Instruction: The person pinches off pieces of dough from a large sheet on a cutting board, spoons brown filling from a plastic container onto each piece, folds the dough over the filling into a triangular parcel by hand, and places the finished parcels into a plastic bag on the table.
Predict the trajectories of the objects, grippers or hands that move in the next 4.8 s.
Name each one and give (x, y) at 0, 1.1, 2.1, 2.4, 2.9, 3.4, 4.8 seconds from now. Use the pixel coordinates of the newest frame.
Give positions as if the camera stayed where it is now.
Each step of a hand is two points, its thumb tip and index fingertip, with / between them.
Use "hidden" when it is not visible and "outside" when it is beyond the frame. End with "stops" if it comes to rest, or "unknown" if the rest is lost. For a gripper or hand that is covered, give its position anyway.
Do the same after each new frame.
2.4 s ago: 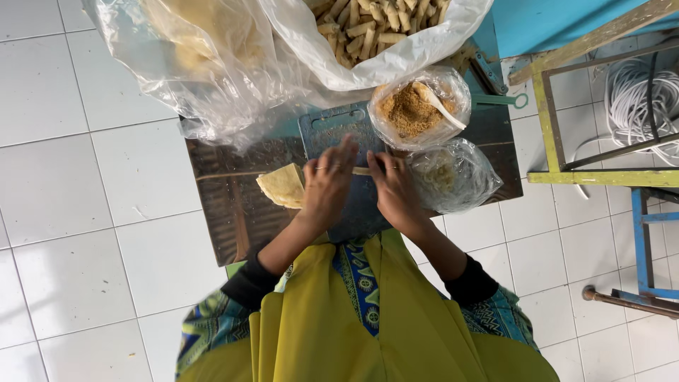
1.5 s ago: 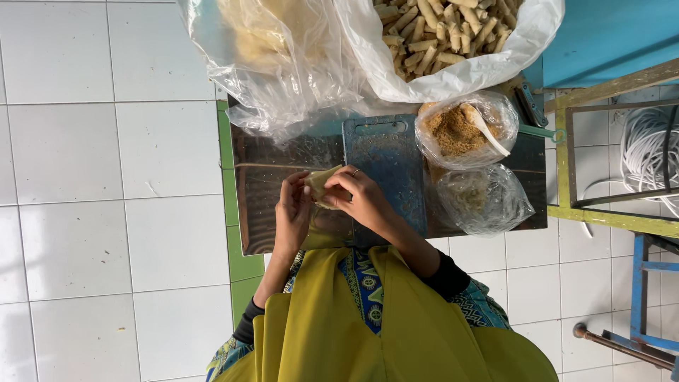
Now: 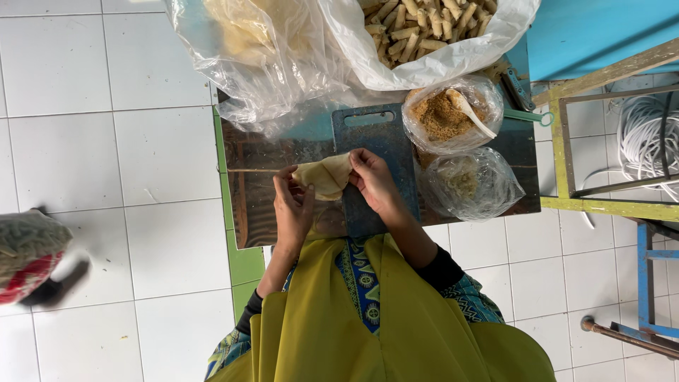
dough wrapper piece: (337, 167) (351, 192) (361, 189) (368, 187) (365, 194) (376, 189) (376, 188)
left hand: (309, 186)/(294, 168) (420, 206)/(428, 202) (351, 193)/(341, 186) (360, 190)/(350, 191) (359, 188)/(353, 184) (361, 190)/(355, 187) (363, 192)/(355, 179)
right hand: (354, 155)/(347, 159) (447, 208)/(442, 183) (381, 192)/(364, 176) (391, 193)/(384, 187) (386, 200)/(367, 178) (412, 186)/(384, 164) (474, 131)/(486, 123)

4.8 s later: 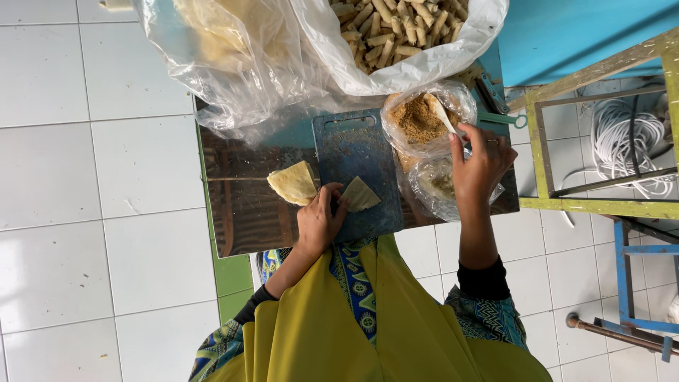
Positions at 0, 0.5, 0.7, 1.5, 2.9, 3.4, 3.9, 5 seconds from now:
white plastic spoon: (441, 114) (436, 122) (436, 121) (442, 122) (436, 156) (442, 116) stops
left hand: (346, 199)/(338, 187) (344, 199)/(336, 187) (346, 199)/(337, 188) (345, 200)/(337, 188) (346, 207)/(339, 185) (344, 213)/(348, 199) (348, 205)/(347, 203) (348, 194)/(348, 193)
right hand: (451, 136)/(462, 128) (455, 137)/(456, 134) (450, 136)/(454, 131) (464, 130)/(462, 125) (461, 177)/(462, 174) (371, 209)/(384, 203) (358, 218)/(365, 201) (365, 199)/(364, 193)

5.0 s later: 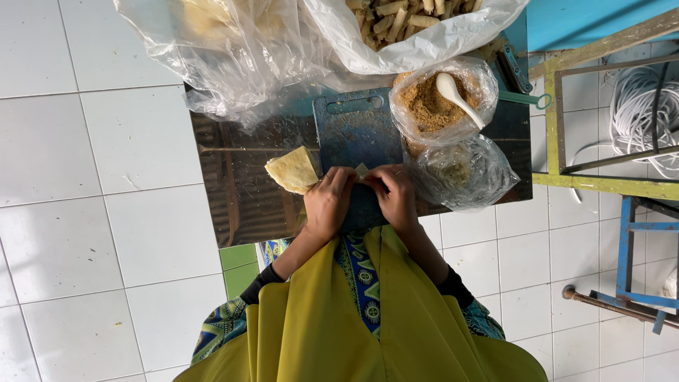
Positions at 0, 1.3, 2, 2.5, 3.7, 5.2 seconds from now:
dough wrapper piece: (362, 173) (365, 158) hidden hidden hidden hidden
dough wrapper piece: hidden hidden (303, 160) (347, 152) (358, 170) (375, 173)
left hand: (351, 176)/(351, 175) (290, 173)/(266, 146) (290, 177)/(276, 164) (291, 176)/(275, 158) (425, 190)/(438, 172) (363, 172)/(355, 165)
right hand: (369, 180)/(368, 175) (375, 168)/(377, 147) (302, 184)/(301, 172) (365, 145)/(362, 141) (454, 179)/(443, 169) (407, 171)/(390, 159)

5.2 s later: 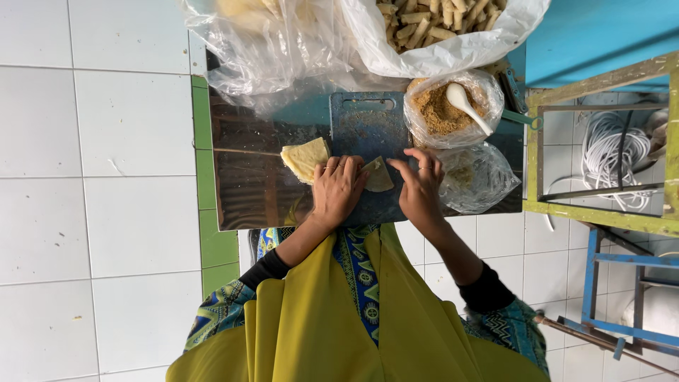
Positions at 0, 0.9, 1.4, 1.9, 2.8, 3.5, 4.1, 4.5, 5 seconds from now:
white plastic spoon: (465, 105) (465, 105) (461, 103) (462, 100) (457, 115) (388, 170) (405, 165) (457, 115) (457, 115)
dough wrapper piece: (376, 176) (372, 178) (373, 179) (372, 177) (369, 167) (367, 169) (368, 168) (370, 170) (364, 166)
left hand: (366, 172)/(360, 164) (365, 175)/(361, 167) (363, 175)/(358, 165) (371, 231)/(364, 173) (360, 165)/(353, 158) (365, 182)/(357, 155) (356, 177)/(354, 153) stops
right hand: (407, 177)/(392, 163) (396, 191)/(384, 164) (461, 128)/(466, 120) (470, 119)/(477, 113) (473, 124)/(471, 119) (407, 176)/(406, 169) (426, 178)/(428, 173) (399, 166)/(407, 164) (371, 179)/(376, 170)

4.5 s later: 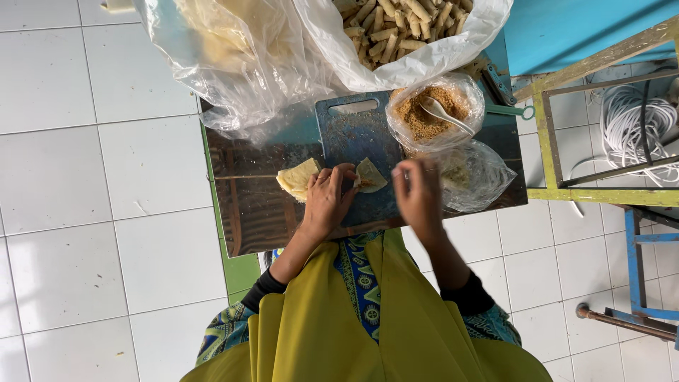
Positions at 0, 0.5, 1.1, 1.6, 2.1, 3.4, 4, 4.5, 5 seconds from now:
dough wrapper piece: (369, 177) (364, 174) (363, 173) (365, 172) (364, 172) (368, 160) hidden hidden hidden
dough wrapper piece: hidden hidden hidden hidden hidden hidden (301, 172) (373, 143) (369, 191)
left hand: (353, 190)/(350, 167) (354, 187)/(355, 181) (355, 176)/(353, 174) (357, 173)/(349, 172) (354, 177)/(353, 174) (291, 174)/(280, 161) (298, 190)/(277, 171) (303, 188)/(291, 172) (428, 204)/(430, 193)
right hand: (394, 170)/(402, 168) (370, 186)/(373, 177) (372, 179)/(372, 173) (370, 178)/(377, 177) (369, 178)/(369, 173) (379, 158)/(371, 146) (302, 190)/(304, 180) (376, 165)/(376, 160) (468, 185)/(459, 171)

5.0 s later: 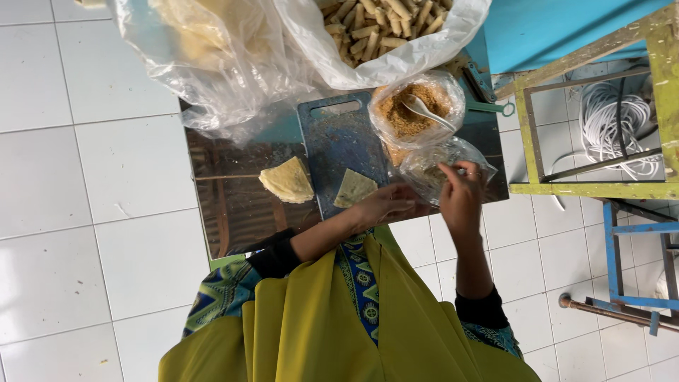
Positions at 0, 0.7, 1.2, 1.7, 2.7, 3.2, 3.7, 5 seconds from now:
left hand: (411, 201)/(414, 191) (414, 193)/(416, 174) (374, 197)/(364, 186) (337, 186)/(328, 186) (349, 188)/(339, 178) (347, 195)/(337, 195) (338, 198)/(326, 194) (337, 199)/(328, 189)
right hand: (450, 182)/(440, 168) (432, 181)/(422, 169) (414, 191)/(408, 185) (368, 182)/(355, 182) (419, 182)/(425, 177) (389, 185)/(385, 182) (380, 188)/(366, 179) (371, 192)/(347, 176)

